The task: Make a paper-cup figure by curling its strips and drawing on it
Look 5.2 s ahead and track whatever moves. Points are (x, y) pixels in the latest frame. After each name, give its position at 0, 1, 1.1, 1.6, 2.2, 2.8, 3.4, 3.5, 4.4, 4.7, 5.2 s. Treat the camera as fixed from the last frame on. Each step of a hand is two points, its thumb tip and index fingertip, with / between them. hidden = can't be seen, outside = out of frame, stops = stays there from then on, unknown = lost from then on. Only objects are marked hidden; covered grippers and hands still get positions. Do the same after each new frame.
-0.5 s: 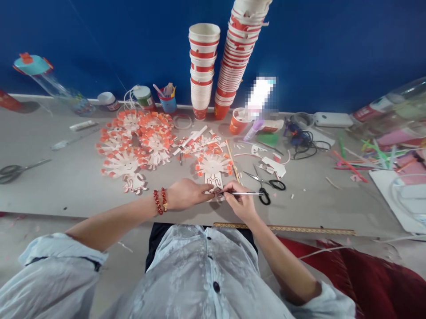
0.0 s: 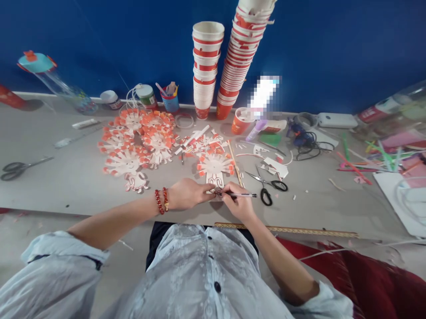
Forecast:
left hand: (199, 196)/(218, 195) (199, 196)/(218, 196) (199, 196)/(218, 196) (204, 198)/(216, 195) (210, 200)/(222, 199) stops

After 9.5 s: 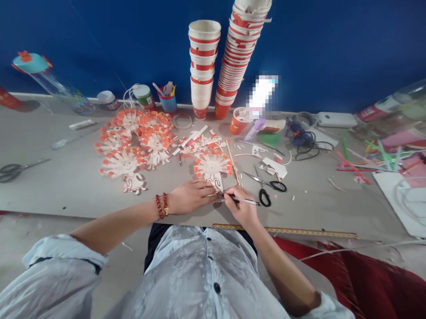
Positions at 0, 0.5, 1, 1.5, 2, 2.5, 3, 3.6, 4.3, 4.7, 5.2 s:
black and clear pen: (240, 199) (244, 198) (240, 204) (245, 199) (241, 200) (241, 201) (242, 201) (243, 202) (243, 192) stops
right hand: (226, 194)/(226, 199) (231, 192)/(228, 192) (229, 194)/(222, 185) (230, 194)/(227, 192) (227, 196)/(225, 198) (227, 196)/(226, 199) (228, 196)/(227, 200) (230, 197)/(229, 202) (228, 189)/(227, 190) (231, 186)/(228, 186) (231, 185)/(227, 184)

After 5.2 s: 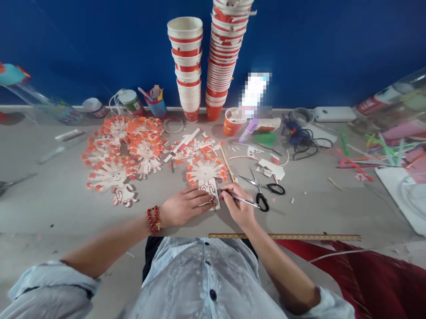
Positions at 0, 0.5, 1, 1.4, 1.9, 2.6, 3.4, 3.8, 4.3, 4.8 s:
right hand: (225, 192)/(222, 191) (223, 193)/(219, 190) (222, 194)/(219, 190) (221, 194)/(219, 190) (222, 192)/(220, 189) (222, 193)/(219, 189) (224, 199)/(222, 203) stops

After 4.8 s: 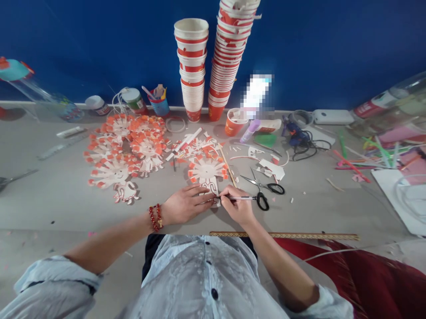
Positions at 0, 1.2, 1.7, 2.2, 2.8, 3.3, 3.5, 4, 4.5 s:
left hand: (202, 208)/(216, 203) (202, 208)/(217, 203) (203, 208)/(216, 203) (203, 208)/(217, 203) (202, 208)/(216, 203) (202, 209)/(216, 203) (202, 209)/(216, 203) (201, 198)/(214, 193) (201, 195)/(212, 193)
right hand: (224, 196)/(222, 200) (221, 193)/(219, 195) (220, 192)/(218, 192) (220, 192)/(218, 192) (221, 194)/(219, 195) (225, 194)/(224, 198) (226, 194)/(224, 199) (226, 193)/(226, 190) (219, 202)/(218, 205)

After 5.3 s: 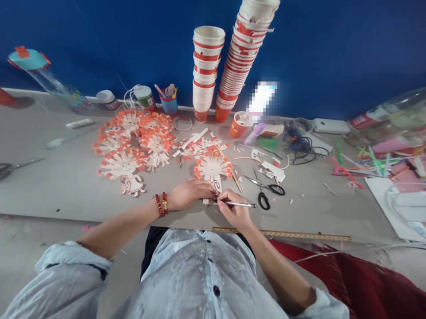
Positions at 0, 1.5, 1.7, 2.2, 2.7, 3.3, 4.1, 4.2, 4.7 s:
black and clear pen: (235, 204) (232, 205) (232, 205) (231, 205) (232, 206) (235, 204) (236, 204) (236, 204) (231, 214)

